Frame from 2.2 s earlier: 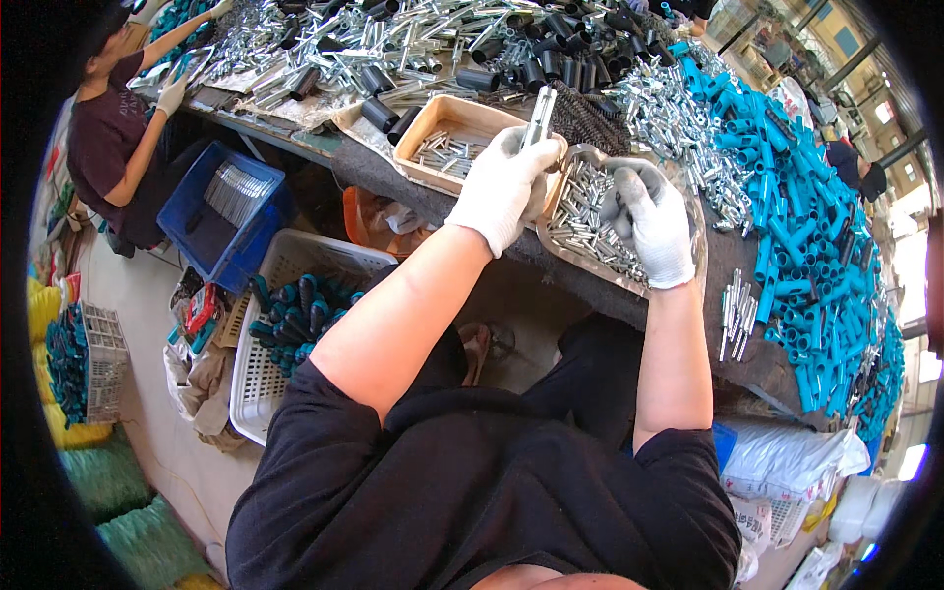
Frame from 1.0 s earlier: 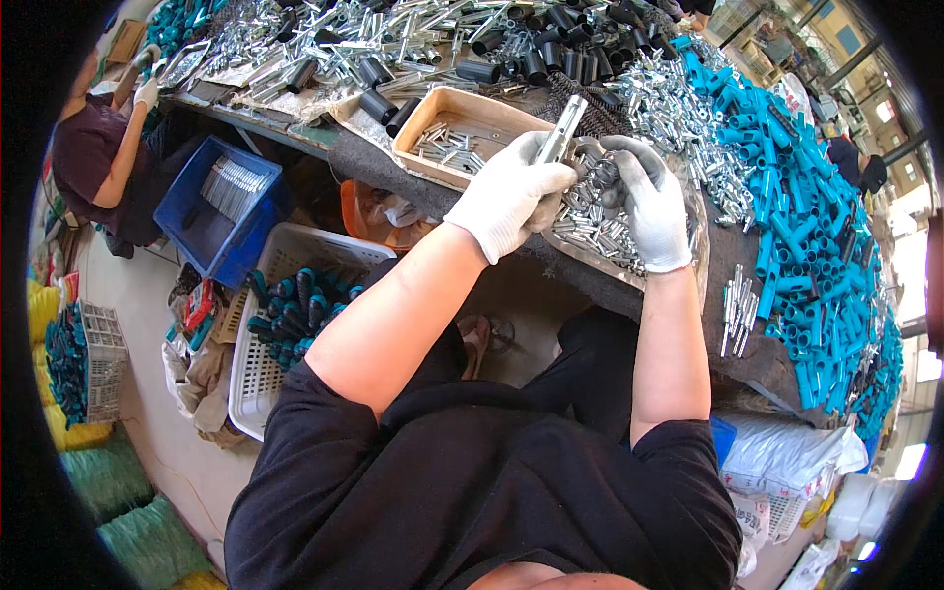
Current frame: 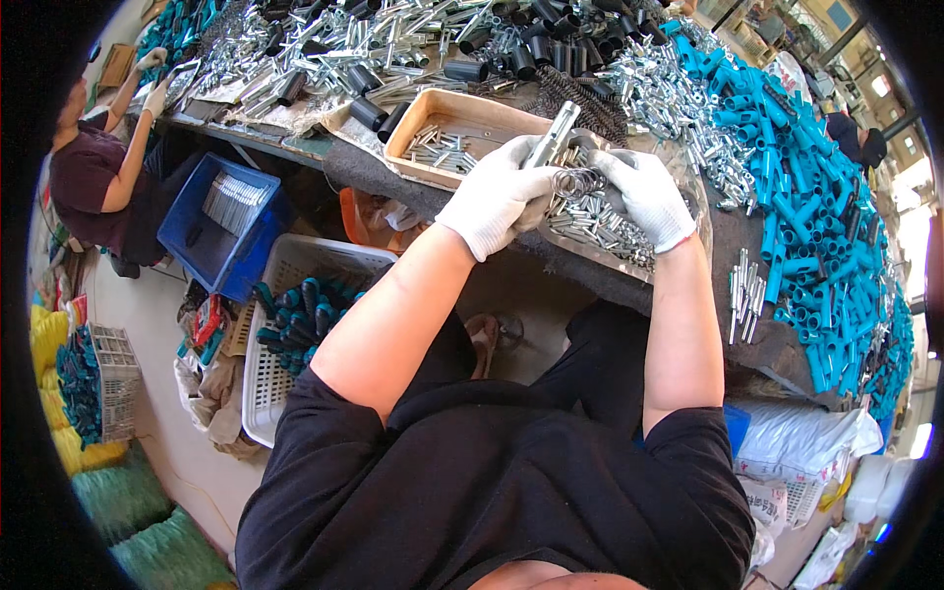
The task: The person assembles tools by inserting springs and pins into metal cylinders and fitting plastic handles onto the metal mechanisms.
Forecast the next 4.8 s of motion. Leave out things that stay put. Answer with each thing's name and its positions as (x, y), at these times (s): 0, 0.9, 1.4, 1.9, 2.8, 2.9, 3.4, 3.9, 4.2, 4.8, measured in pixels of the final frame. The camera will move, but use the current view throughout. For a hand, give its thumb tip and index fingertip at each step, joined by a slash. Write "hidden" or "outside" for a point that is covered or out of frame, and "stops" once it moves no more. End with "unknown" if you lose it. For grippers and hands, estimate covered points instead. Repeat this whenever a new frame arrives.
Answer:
slotted metal cylinder: (553, 139) (551, 133) (547, 122) (540, 123) (542, 127) (545, 128) (541, 130) stops
dark coil spring: (578, 181) (580, 178) (595, 172) (626, 187) (616, 194) (626, 199) (622, 196) (578, 193) (608, 185) (616, 180)
left hand: (561, 177)/(563, 153) (555, 172)/(552, 144) (558, 165)/(559, 136) (550, 164)/(553, 137) (550, 170)/(541, 136) (549, 171)/(541, 135) (546, 168)/(535, 131) (550, 177)/(544, 148) (559, 172)/(556, 149) (556, 171)/(554, 151)
right hand: (594, 159)/(591, 179) (589, 188)/(592, 181) (610, 177)/(612, 167) (599, 192)/(601, 179) (594, 200)/(596, 189) (599, 200)/(602, 190) (604, 199)/(612, 189) (597, 200)/(589, 186) (616, 165)/(589, 148) (590, 185)/(596, 143)

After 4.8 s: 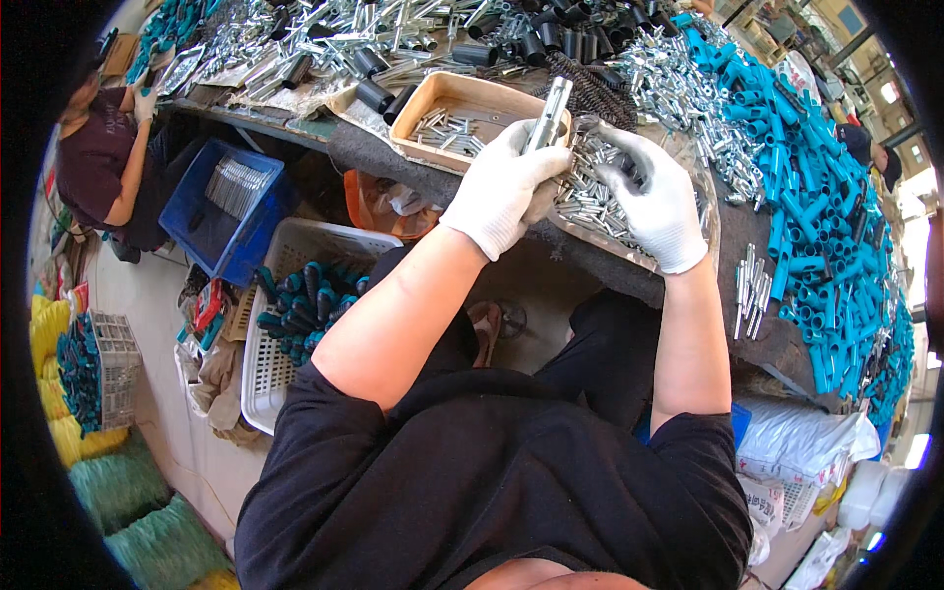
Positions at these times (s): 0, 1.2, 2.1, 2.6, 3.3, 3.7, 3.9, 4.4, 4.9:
slotted metal cylinder: (549, 119) (535, 111) (528, 120) (531, 114) (541, 120) (547, 134) (546, 132) (552, 236) (572, 332)
dark coil spring: (625, 167) (572, 149) (568, 150) (568, 145) (584, 133) (597, 138) (651, 155) (664, 214) (618, 313)
left hand: (565, 155)/(563, 136) (562, 145)/(554, 119) (556, 152)/(545, 128) (559, 145)/(549, 123) (567, 152)/(561, 134) (564, 165)/(562, 157) (561, 158)/(562, 151) (540, 225)/(563, 242) (559, 337)/(569, 342)
right hand: (599, 171)/(606, 129) (598, 163)/(574, 150) (586, 159)/(587, 134) (587, 154)/(578, 156) (609, 142)/(601, 127) (589, 160)/(579, 148) (619, 173)/(615, 157) (642, 227)/(660, 200) (637, 297)/(625, 298)

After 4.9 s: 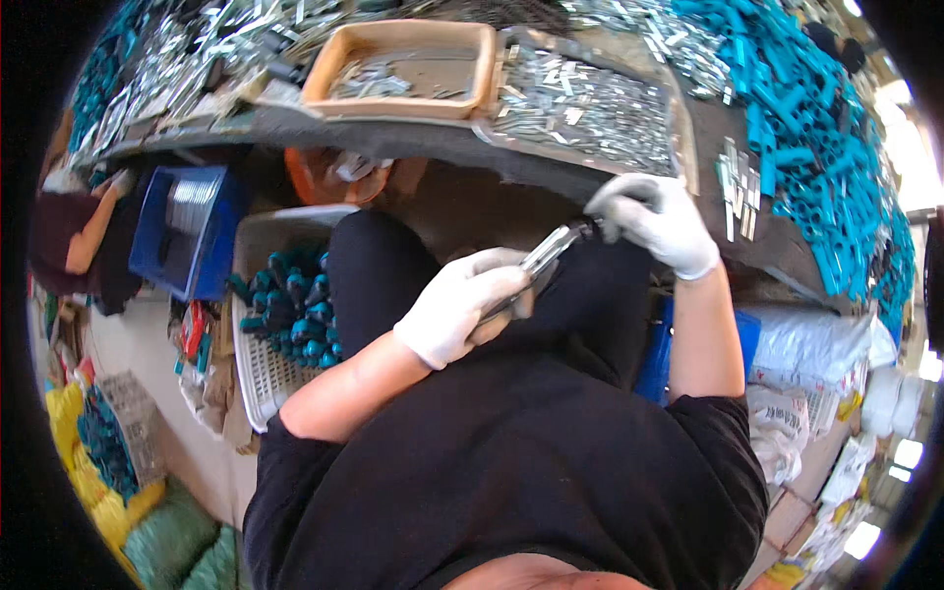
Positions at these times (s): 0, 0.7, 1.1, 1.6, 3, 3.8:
slotted metal cylinder: (537, 261) (559, 272) (571, 258) (556, 269) (527, 265) (472, 205)
dark coil spring: (586, 230) (601, 243) (608, 229) (596, 233) hidden hidden
teal slotted plastic tube: hidden hidden hidden (656, 207) (516, 282) (467, 217)
left hand: (520, 270)/(538, 273) (550, 266)/(559, 276) (558, 254)/(563, 271) (545, 271)/(549, 287) (505, 260)/(531, 290) (449, 215)/(482, 228)
right hand: (603, 207)/(591, 211) (772, 145)/(780, 141) (766, 146)/(785, 148) (678, 179)/(682, 157) (527, 221)/(531, 237) (547, 59)/(542, 42)

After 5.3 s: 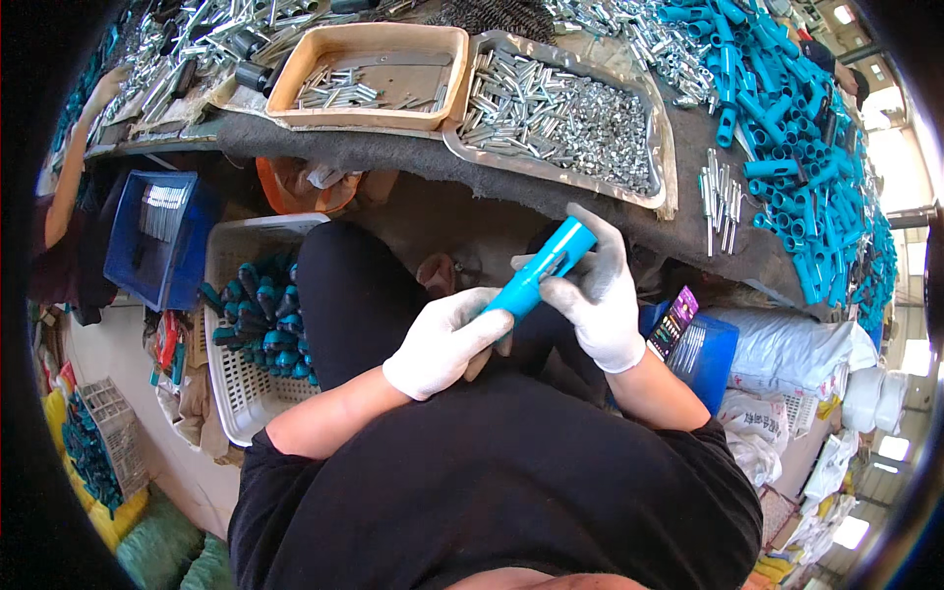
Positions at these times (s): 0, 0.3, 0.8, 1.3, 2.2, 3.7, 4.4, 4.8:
teal slotted plastic tube: (538, 273) (529, 248) (516, 233) (523, 224) (530, 262) (496, 240) (506, 253) (474, 223)
small metal pin: hidden hidden hidden (533, 230) (533, 267) hidden hidden hidden
left hand: (509, 319)/(517, 308) (498, 278)/(520, 297) (485, 260)/(511, 259) (518, 278)/(505, 239) (514, 307)/(509, 241) (483, 262)/(499, 232) (493, 281)/(507, 246) (468, 258)/(486, 236)
right hand: (541, 286)/(571, 209) (626, 164)/(620, 150) (601, 159)/(599, 155) (539, 243)/(542, 229) (539, 254)/(548, 210) (505, 267)/(505, 252) (506, 280)/(512, 226) (488, 283)/(462, 253)

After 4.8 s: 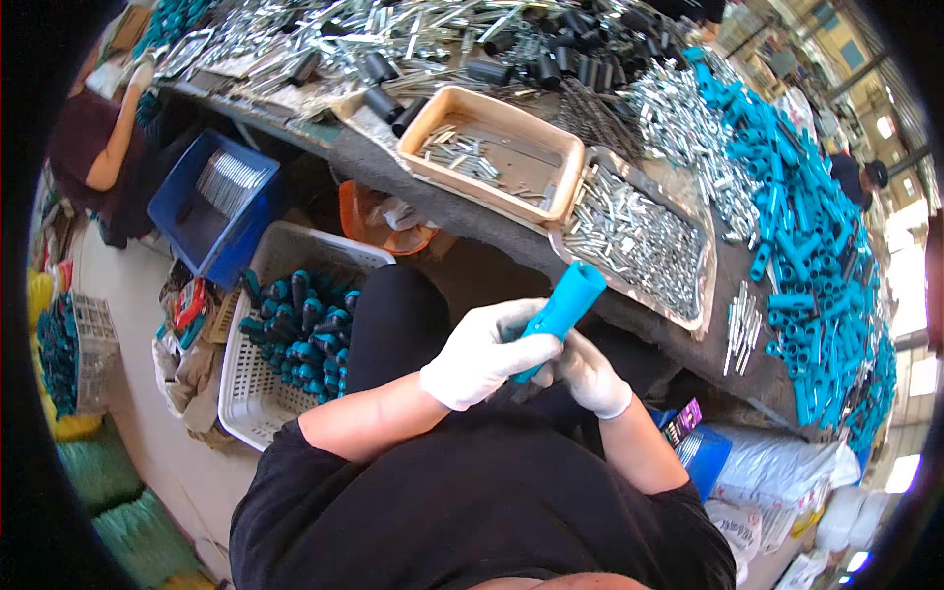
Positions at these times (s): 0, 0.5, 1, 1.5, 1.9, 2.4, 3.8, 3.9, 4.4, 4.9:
slotted metal cylinder: hidden (419, 283) (356, 312) (381, 333) (384, 344) hidden hidden hidden hidden hidden
teal slotted plastic tube: (558, 314) (380, 217) (342, 236) (375, 252) (386, 256) (453, 286) (570, 334) (548, 329) (509, 310) (549, 358)
black plastic sleeve: (378, 66) (378, 66) (378, 66) (378, 66) (405, 32) (546, 277) (554, 342) (532, 337) (498, 326) (534, 362)
left hand: (555, 342)/(565, 327) (366, 222)/(389, 210) (331, 235)/(360, 239) (369, 253)/(394, 255) (382, 263)/(405, 266) (449, 312)/(458, 300) (568, 372)/(556, 358) (547, 367)/(535, 351) (514, 350)/(509, 342) (551, 383)/(539, 362)
right hand: (557, 365)/(532, 333) (420, 313)/(428, 297) (428, 77)/(409, 71) (431, 80)/(403, 77) (438, 41)/(439, 33) (560, 294)/(555, 262) (660, 166)/(659, 162) (639, 167)/(645, 168) (662, 133)/(663, 122) (597, 359)/(594, 348)

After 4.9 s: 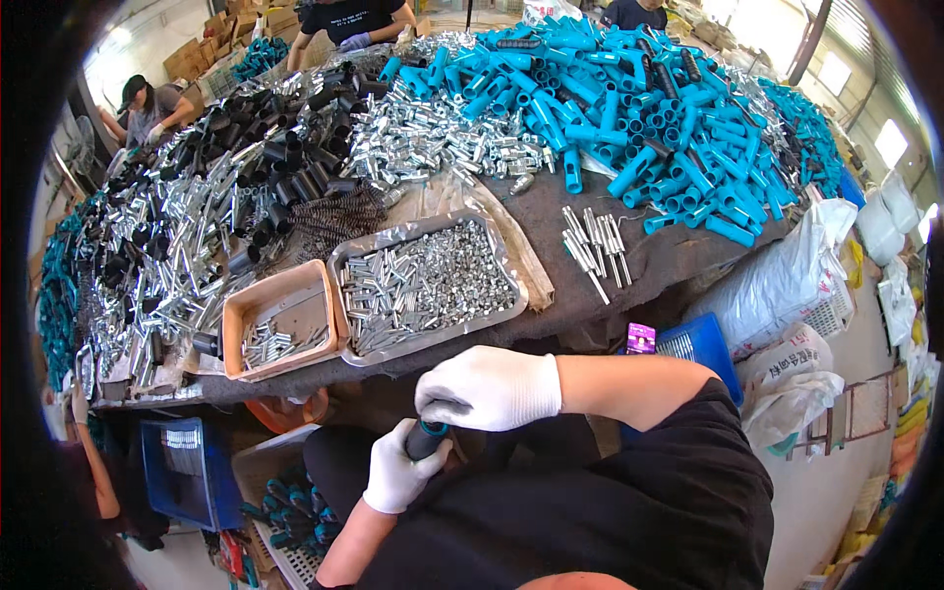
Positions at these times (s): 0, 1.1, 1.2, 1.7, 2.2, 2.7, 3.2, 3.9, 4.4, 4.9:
teal slotted plastic tube: (434, 426) (460, 400) (464, 396) (487, 368) (490, 425) hidden hidden hidden hidden hidden
black plastic sleeve: (423, 440) (450, 401) (452, 397) (467, 385) (465, 450) (475, 450) (477, 439) (488, 447) (407, 438) (511, 451)
metal fitting with stem: hidden (474, 401) (475, 394) (502, 350) (501, 410) hidden hidden hidden hidden hidden
teal and black pistol-grip handle: (653, 152) (571, 100) (575, 92) (548, 197) (513, 298) (527, 365) (580, 394) (571, 384) (462, 374) (589, 388)
left hand: (449, 444)/(432, 434) (481, 407)/(467, 387) (485, 403)/(468, 384) (495, 402)/(478, 383) (495, 467)/(480, 461) (499, 468)/(475, 454) (487, 450)/(469, 434) (495, 458)/(484, 433) (455, 443)/(445, 423) (504, 468)/(500, 448)
right hand: (434, 418)/(429, 409) (589, 102)/(592, 94) (590, 101)/(599, 88) (559, 237)/(548, 161) (532, 369)/(511, 246) (554, 411)/(494, 362) (555, 420)/(540, 389) (535, 313)/(520, 314) (533, 328)/(494, 300) (553, 361)/(519, 349)

